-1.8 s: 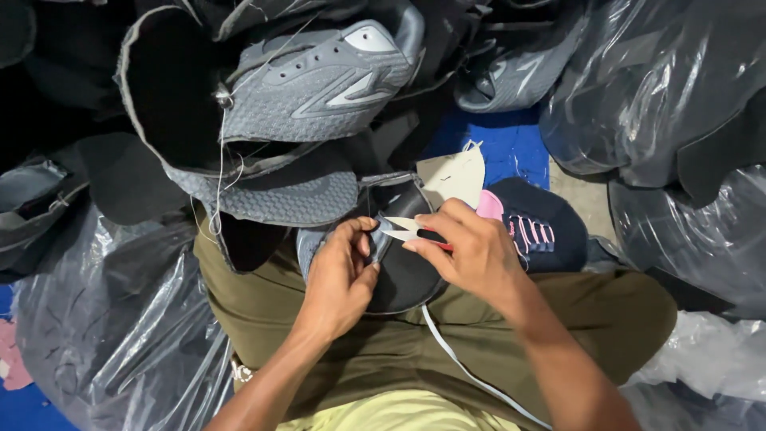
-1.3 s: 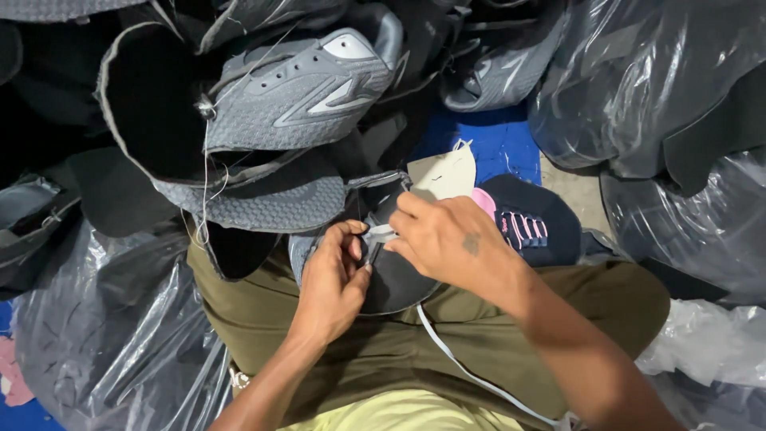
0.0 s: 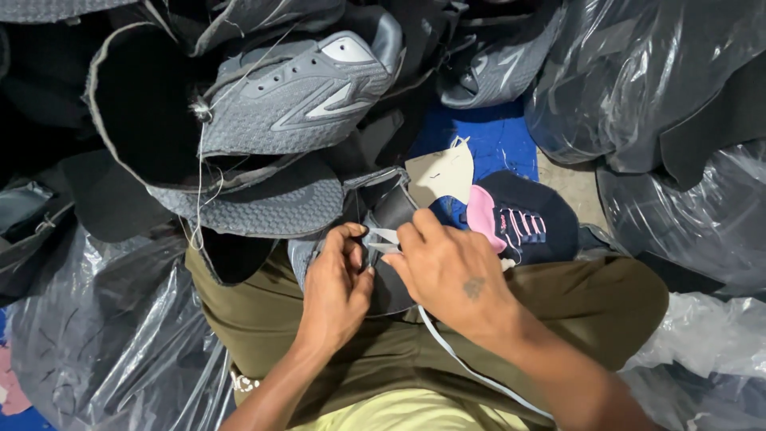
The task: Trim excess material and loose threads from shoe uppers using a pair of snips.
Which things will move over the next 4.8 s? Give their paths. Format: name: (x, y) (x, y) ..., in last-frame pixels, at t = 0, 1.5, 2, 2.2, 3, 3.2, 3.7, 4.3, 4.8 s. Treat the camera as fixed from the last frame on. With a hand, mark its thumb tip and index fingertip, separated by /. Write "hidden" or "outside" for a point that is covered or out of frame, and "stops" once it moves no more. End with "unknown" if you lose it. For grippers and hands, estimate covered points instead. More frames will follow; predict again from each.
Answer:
gray shoe upper with black lining: (361, 245) (374, 241) (377, 242) (377, 240) (385, 242) (388, 250) (526, 248) (539, 183) (482, 153)
red-handled thread snips: (395, 243) (417, 265) (419, 269) (423, 271) (455, 281) (458, 236) (621, 239) (618, 213) (591, 196)
left hand: (367, 272)/(359, 233) (378, 281)/(379, 248) (378, 283)/(381, 252) (379, 284)/(380, 253) (386, 305)/(378, 294) (360, 290)/(312, 255) (446, 225)/(448, 187) (497, 202)/(488, 180) (444, 182)/(452, 160)
right hand: (387, 260)/(410, 246) (408, 277)/(421, 258) (413, 279)/(430, 275) (417, 284)/(433, 270) (440, 302)/(454, 265) (433, 254)/(441, 232) (589, 249)/(585, 232) (594, 206)/(585, 211) (567, 187)/(560, 186)

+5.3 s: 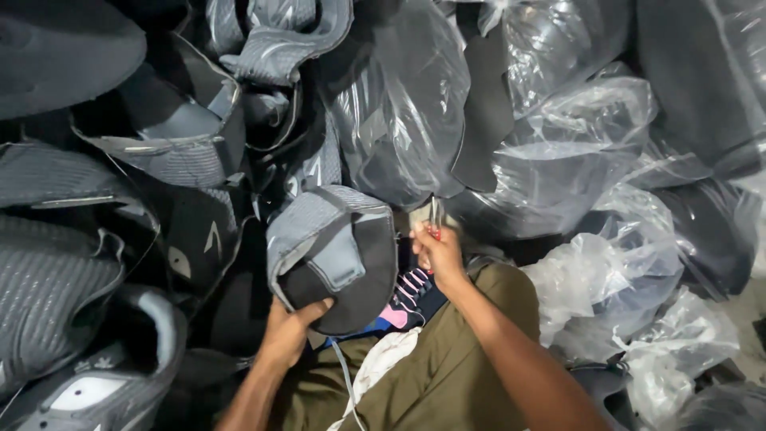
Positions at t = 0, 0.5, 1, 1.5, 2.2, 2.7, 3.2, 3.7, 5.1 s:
red-handled thread snips: (432, 229) (412, 253) (411, 251) (415, 254) (418, 258) (414, 251) stops
left hand: (329, 306)/(311, 273) (324, 300)/(305, 264) (327, 305)/(312, 269) (328, 306)/(314, 267) (320, 301)/(311, 269) (321, 301)/(312, 270) (317, 304)/(313, 272) stops
right hand: (414, 230)/(412, 240) (408, 242)/(400, 251) (402, 245)/(401, 251) (406, 239)/(406, 254) (415, 240)/(408, 249) (409, 236)/(407, 251) (418, 230)/(412, 240) (419, 234)/(414, 243) (420, 227)/(414, 245)

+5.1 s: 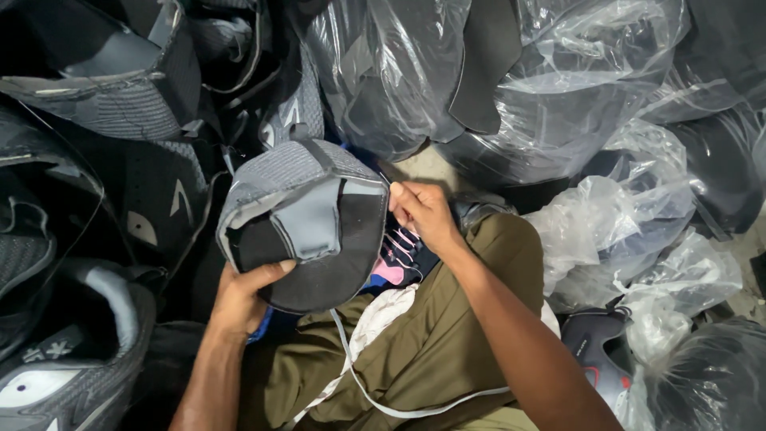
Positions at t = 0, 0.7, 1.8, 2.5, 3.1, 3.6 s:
gray shoe upper with black lining: (305, 225) (301, 227) (309, 229) (312, 226) (306, 225) (310, 245)
red-handled thread snips: (402, 210) (407, 215) (413, 186) (420, 180) (416, 191) (328, 240)
left hand: (286, 269)/(280, 231) (283, 264)/(284, 236) (301, 269)/(294, 243) (304, 269)/(296, 238) (285, 238)/(290, 233) (278, 234)/(272, 224)
right hand: (402, 184)/(396, 205) (402, 193)/(398, 203) (395, 181)/(394, 188) (401, 182)/(405, 197) (393, 195)/(395, 196) (314, 254)/(321, 234)

